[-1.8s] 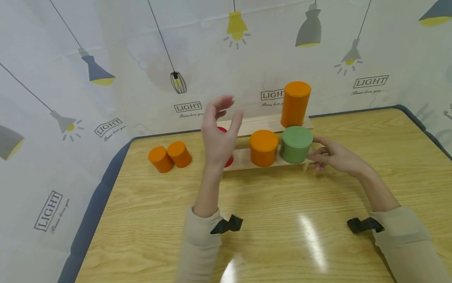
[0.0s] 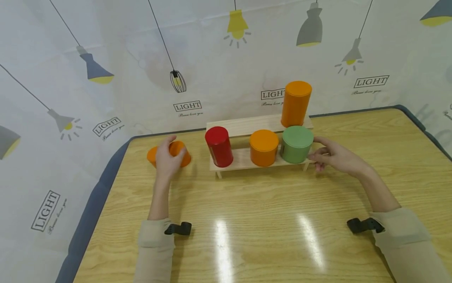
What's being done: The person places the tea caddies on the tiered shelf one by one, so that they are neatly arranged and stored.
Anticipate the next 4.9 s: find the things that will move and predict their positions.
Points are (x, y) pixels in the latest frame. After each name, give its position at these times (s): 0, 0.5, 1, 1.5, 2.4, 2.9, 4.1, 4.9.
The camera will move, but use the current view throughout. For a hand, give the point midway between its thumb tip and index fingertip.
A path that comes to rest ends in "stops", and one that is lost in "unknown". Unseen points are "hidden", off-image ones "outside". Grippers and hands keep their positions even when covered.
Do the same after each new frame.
small orange tea caddy: (180, 153) (184, 156) (185, 156) (183, 148) (179, 121) (211, 116) (259, 111) (258, 113)
left hand: (183, 142) (187, 149) (187, 151) (185, 144) (181, 119) (213, 115) (259, 108) (257, 109)

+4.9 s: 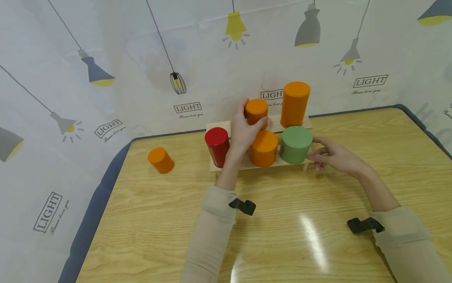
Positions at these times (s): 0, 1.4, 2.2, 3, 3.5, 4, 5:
small orange tea caddy: (160, 160) (160, 160) (160, 160) (160, 160) (160, 160) (159, 161) (172, 140)
left hand: (256, 110) (233, 105) (196, 126) (160, 147) (162, 154) (163, 156) (179, 136)

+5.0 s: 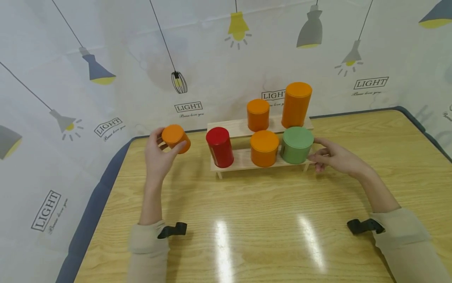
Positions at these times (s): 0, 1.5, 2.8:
small orange tea caddy: (176, 138) (216, 118) (220, 118)
left hand: (179, 136) (216, 115) (215, 114)

